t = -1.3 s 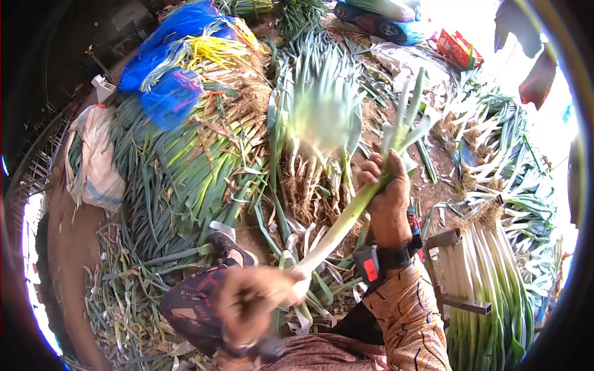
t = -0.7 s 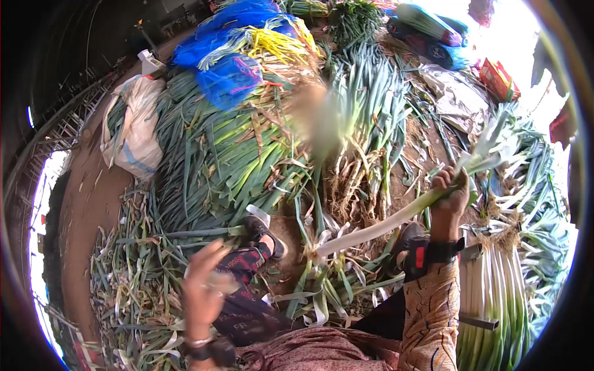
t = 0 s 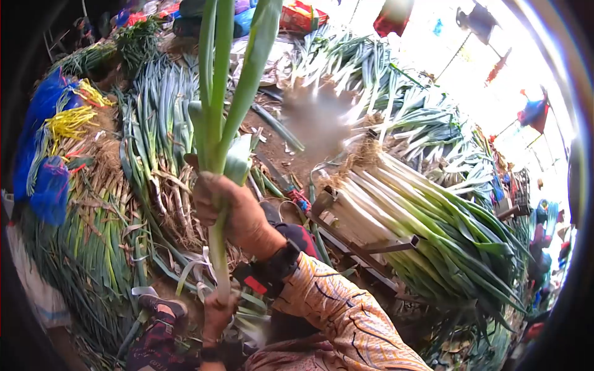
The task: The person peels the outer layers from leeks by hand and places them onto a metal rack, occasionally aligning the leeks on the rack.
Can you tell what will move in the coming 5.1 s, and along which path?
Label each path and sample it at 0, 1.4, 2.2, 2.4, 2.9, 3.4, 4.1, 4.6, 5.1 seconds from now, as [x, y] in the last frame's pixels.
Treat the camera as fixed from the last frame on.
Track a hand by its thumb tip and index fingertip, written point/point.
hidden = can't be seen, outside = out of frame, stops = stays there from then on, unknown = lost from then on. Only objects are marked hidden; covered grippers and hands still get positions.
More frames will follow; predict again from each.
leek: [213, 176] [434, 201] [431, 210] [431, 210] hidden hidden hidden hidden hidden
leek: hidden hidden hidden hidden hidden [140, 180] [143, 173] [69, 261] [116, 202]
left hand: [237, 300]/[234, 294] [296, 174]/[294, 135] [231, 327]/[226, 316] [232, 332]/[226, 320] [203, 316]/[198, 305] [183, 244]/[181, 239] [185, 222]/[191, 229] [194, 354]/[178, 340] [156, 243]/[164, 238]
right hand: [207, 175]/[203, 180] [434, 218]/[430, 206] [432, 220]/[427, 209] [430, 223]/[424, 214] [442, 193]/[440, 178] [202, 217]/[190, 203] [192, 194]/[194, 186] [170, 203]/[164, 204] [150, 197]/[150, 176]

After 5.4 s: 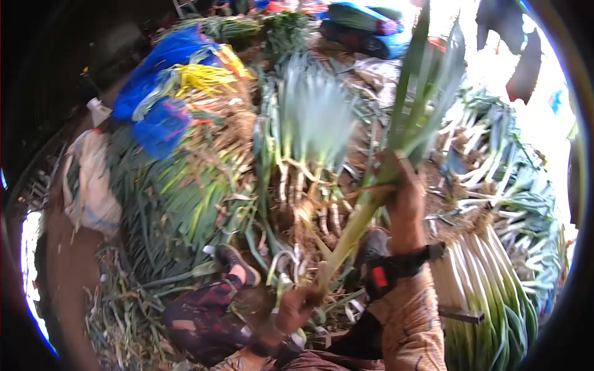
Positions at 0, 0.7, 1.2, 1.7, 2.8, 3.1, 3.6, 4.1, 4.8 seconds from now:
leek: [379, 190] [294, 184] [367, 206] [395, 221] [450, 222] hidden [505, 342] [514, 335] hidden
left hand: [315, 298]/[317, 292] [298, 198]/[297, 186] [255, 268]/[265, 283] [130, 326]/[139, 328] [273, 335]/[262, 314] [306, 333]/[304, 315] [310, 330]/[308, 316] [335, 314]/[338, 292] [503, 308]/[511, 300]
right hand: [400, 153]/[396, 150] [353, 190]/[363, 159] [376, 171]/[370, 175] [438, 168]/[438, 175] [507, 193]/[504, 197] unknown

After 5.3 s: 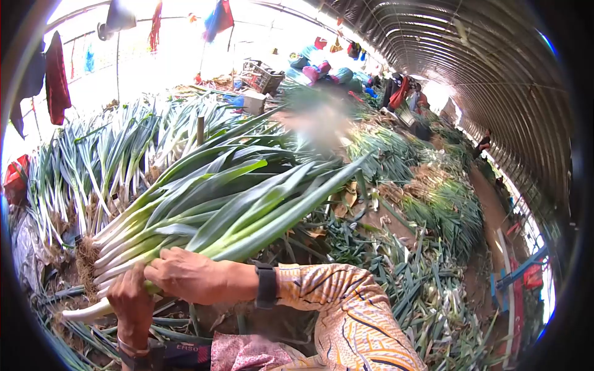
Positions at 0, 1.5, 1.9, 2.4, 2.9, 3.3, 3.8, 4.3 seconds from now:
leek: [190, 266] [221, 266] [197, 247] [189, 239] [179, 260] [178, 261] [181, 263] [183, 264]
left hand: [142, 283]/[137, 260] [93, 363]/[85, 355] [100, 326]/[70, 302] [106, 296]/[103, 285] [108, 297]/[106, 294] [111, 299]/[108, 293] stops
right hand: [169, 287]/[160, 277] [233, 280]/[219, 266] [195, 264]/[186, 248] [180, 252]/[173, 238] [168, 266]/[154, 258] [168, 265]/[156, 259] [170, 264]/[162, 260] [250, 235]/[248, 235]

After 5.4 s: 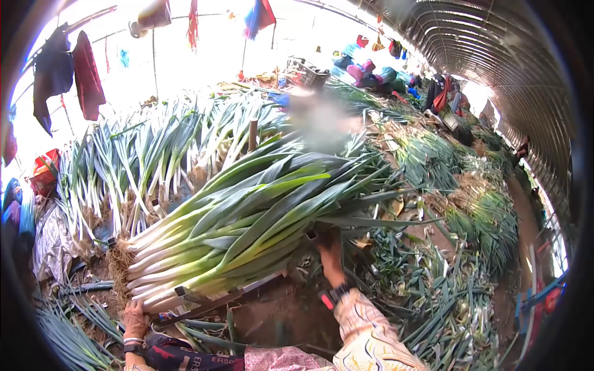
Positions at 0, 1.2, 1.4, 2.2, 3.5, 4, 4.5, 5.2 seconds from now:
leek: hidden outside outside hidden hidden hidden [105, 369] [108, 357]
left hand: [146, 318]/[140, 302] outside outside outside unknown
right hand: [317, 241]/[321, 231] [83, 357]/[84, 358] unknown

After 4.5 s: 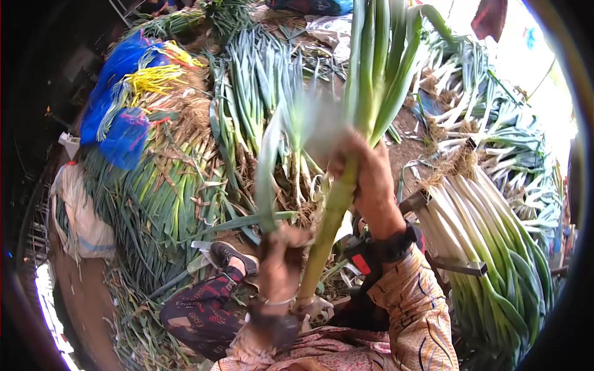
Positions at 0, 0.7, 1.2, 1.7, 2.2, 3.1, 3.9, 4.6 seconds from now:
leek: [351, 172] [359, 167] [353, 160] [359, 172] [358, 189] [366, 182] [344, 175] [336, 190]
left hand: [272, 238]/[285, 239] [190, 295]/[180, 284] [313, 173]/[312, 174] [148, 301]/[151, 307] [259, 261]/[267, 209] [226, 284]/[223, 280] [161, 356]/[172, 346] [244, 288]/[242, 273]
right hand: [353, 126]/[350, 132] [381, 115]/[383, 115] [343, 119]/[349, 115] [383, 107]/[376, 103] [375, 129]/[340, 106] [418, 117]/[398, 99] [376, 101]/[368, 98] [399, 112]/[373, 92]

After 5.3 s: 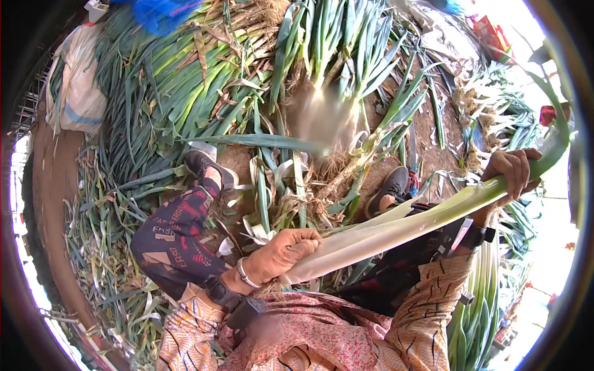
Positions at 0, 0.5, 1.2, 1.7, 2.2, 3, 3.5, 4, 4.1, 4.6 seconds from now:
leek: [445, 211] [450, 180] [526, 145] hidden hidden hidden hidden hidden hidden hidden
leek: hidden hidden hidden [369, 85] [357, 78] [357, 150] [372, 213] [466, 112] [473, 127] [441, 155]
left hand: [316, 244]/[322, 251] [233, 231]/[227, 214] [425, 198]/[421, 167] [353, 140]/[348, 127] [351, 120]/[345, 120] [311, 233]/[312, 225] [229, 328]/[210, 304] [427, 141]/[416, 123] [414, 142]/[411, 134] [189, 312]/[194, 310]
right hand: [539, 180]/[540, 157] [531, 151]/[524, 124] [537, 178]/[541, 167] [529, 211]/[526, 195] [522, 183]/[519, 170] [470, 144]/[457, 137] [412, 239]/[379, 180] [464, 129]/[451, 105] [483, 128]/[469, 102] [488, 121]/[481, 122]

